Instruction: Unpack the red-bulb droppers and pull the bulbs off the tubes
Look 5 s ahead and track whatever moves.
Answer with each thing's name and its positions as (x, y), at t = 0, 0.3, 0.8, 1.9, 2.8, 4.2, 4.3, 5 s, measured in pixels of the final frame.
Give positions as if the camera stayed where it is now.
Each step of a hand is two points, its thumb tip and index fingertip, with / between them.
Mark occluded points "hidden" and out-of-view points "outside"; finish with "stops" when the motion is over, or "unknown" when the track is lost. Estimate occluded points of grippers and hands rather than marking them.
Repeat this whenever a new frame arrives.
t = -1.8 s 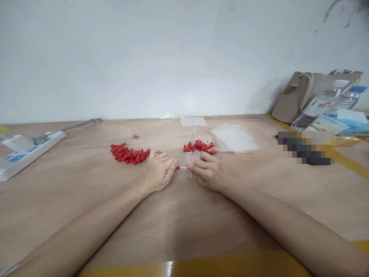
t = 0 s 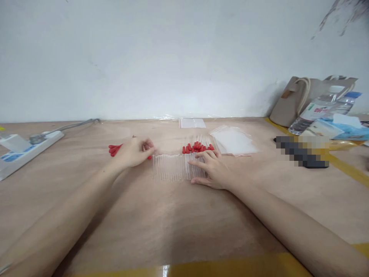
red rubber dropper bulb: (184, 150) (184, 150) hidden (177, 171) (176, 169) (129, 141) (127, 145) (123, 145)
clear glass dropper tube: hidden hidden (182, 140) (186, 172) (185, 170) (187, 157) (186, 159) hidden
left hand: (156, 149)/(151, 150) (184, 148)/(178, 149) (182, 145)/(178, 150) (174, 168)/(172, 173) (179, 173)/(182, 168) (133, 144)/(129, 141) (135, 149)/(131, 147) (136, 147)/(133, 148)
right hand: (193, 183)/(189, 163) (197, 182)/(192, 162) (197, 176)/(195, 155) (187, 174)/(189, 174) (187, 171)/(189, 176) (190, 163)/(186, 165) (186, 164)/(185, 166) (187, 159)/(191, 158)

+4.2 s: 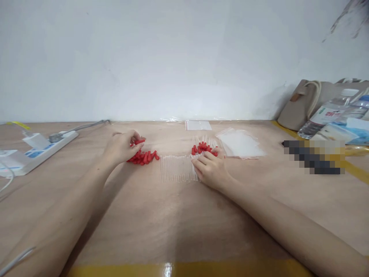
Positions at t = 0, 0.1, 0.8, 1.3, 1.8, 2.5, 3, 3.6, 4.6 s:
red rubber dropper bulb: hidden hidden hidden (193, 151) (193, 151) (192, 151) (179, 142) (174, 167) (175, 171)
clear glass dropper tube: hidden hidden hidden hidden hidden hidden (189, 134) (187, 168) (184, 171)
left hand: (143, 144)/(139, 141) (145, 148)/(140, 147) (145, 147)/(143, 148) (142, 145)/(142, 138) (150, 147)/(145, 152) (197, 154)/(187, 154) (177, 145)/(176, 145) (172, 171)/(173, 165) (176, 166)/(172, 178)
right hand: (197, 164)/(193, 166) (193, 165)/(192, 167) (194, 160)/(198, 159) (202, 153)/(202, 156) (203, 154)/(203, 156) (209, 150)/(209, 153) (209, 149)/(209, 148) (189, 169)/(187, 170) (192, 170)/(188, 172)

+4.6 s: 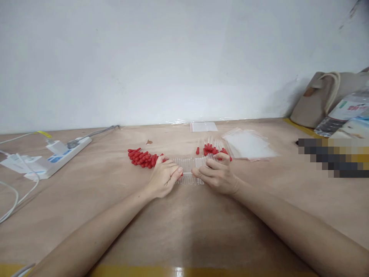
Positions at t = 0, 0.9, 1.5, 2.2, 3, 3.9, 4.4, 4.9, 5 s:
red rubber dropper bulb: (181, 174) (136, 143) (134, 151) hidden hidden hidden hidden hidden hidden
clear glass dropper tube: (190, 174) (205, 162) hidden hidden hidden hidden hidden hidden hidden
red rubber dropper bulb: (198, 151) (198, 151) (198, 151) (197, 153) (168, 157) (178, 169) (145, 151) (125, 140) (130, 144)
clear glass dropper tube: (198, 142) (198, 142) (198, 142) (197, 144) (183, 152) (185, 169) (195, 155) (193, 157) (192, 161)
left hand: (182, 169)/(178, 181) (140, 147)/(137, 145) (144, 153)/(140, 153) (200, 151)/(191, 153) (168, 161)/(166, 162) (180, 167)/(172, 177) (161, 153)/(153, 167) (132, 143)/(129, 140) (135, 146)/(133, 145)
right hand: (198, 173)/(194, 175) (207, 164)/(206, 165) (196, 175)/(202, 168) (222, 148)/(220, 150) (202, 154)/(199, 144) (190, 170)/(191, 170) (205, 157)/(199, 157) (198, 159)/(194, 158) (196, 162)/(193, 162)

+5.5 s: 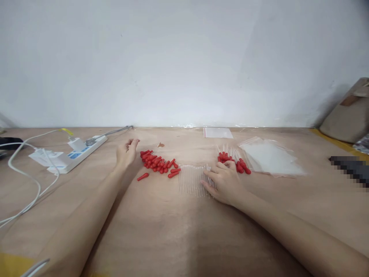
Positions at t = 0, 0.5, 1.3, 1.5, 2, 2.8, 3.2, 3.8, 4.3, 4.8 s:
red rubber dropper bulb: hidden hidden (225, 155) (224, 154) (213, 162) (205, 174) (206, 172) (230, 150) (196, 149) (172, 162)
clear glass dropper tube: hidden hidden (223, 147) (220, 148) (200, 161) (197, 173) (198, 171) (191, 163) hidden hidden
left hand: (139, 138)/(142, 142) (173, 175)/(169, 173) (173, 170)/(171, 168) (174, 170)/(173, 167) (190, 170)/(194, 161) (197, 173)/(193, 175) (199, 169)/(191, 179) (184, 169)/(193, 165) (198, 191)/(199, 185) (185, 186)/(181, 191)
right hand: (203, 180)/(206, 178) (207, 171)/(209, 170) (222, 153)/(228, 158) (224, 153)/(228, 158) (216, 163)/(213, 163) (204, 173)/(209, 176) (211, 169)/(210, 171) (230, 151)/(224, 151) (198, 152)/(198, 150) (170, 166)/(174, 166)

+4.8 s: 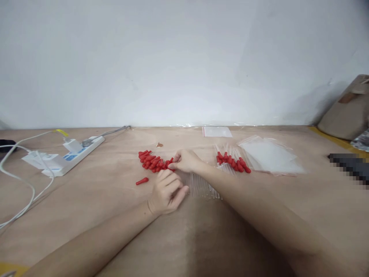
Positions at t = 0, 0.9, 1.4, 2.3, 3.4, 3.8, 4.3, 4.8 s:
red rubber dropper bulb: hidden hidden (232, 150) (213, 186) (219, 181) (235, 160) (223, 153) (185, 159)
clear glass dropper tube: hidden (220, 147) (223, 142) (204, 184) (206, 183) (181, 163) hidden hidden
left hand: (185, 187)/(181, 192) (174, 176)/(169, 180) (174, 176)/(172, 176) (200, 182)/(204, 181) (196, 178)/(186, 190) (179, 170)/(188, 162) (192, 186)/(194, 176) (190, 159)/(188, 157)
right hand: (170, 167)/(174, 167) (218, 158)/(223, 160) (227, 148)/(231, 158) (213, 186)/(215, 187) (229, 177)/(228, 182) (236, 164)/(230, 157) (223, 156)/(222, 154) (185, 172)/(187, 165)

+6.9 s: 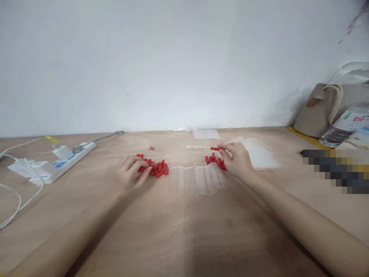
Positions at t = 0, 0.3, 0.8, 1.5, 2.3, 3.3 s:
red rubber dropper bulb: (216, 148) (207, 168) (200, 178) (219, 160) hidden hidden
clear glass dropper tube: (199, 147) (196, 169) (193, 178) (150, 140) (172, 175) hidden
left hand: (150, 168)/(147, 167) (194, 170)/(197, 166) (192, 177)/(187, 180) (147, 144)/(151, 142) (177, 178)/(174, 173) (173, 165)/(170, 165)
right hand: (221, 150)/(217, 147) (214, 170)/(208, 167) (198, 180)/(199, 180) (218, 162)/(212, 160) (226, 174)/(229, 166) (236, 157)/(239, 163)

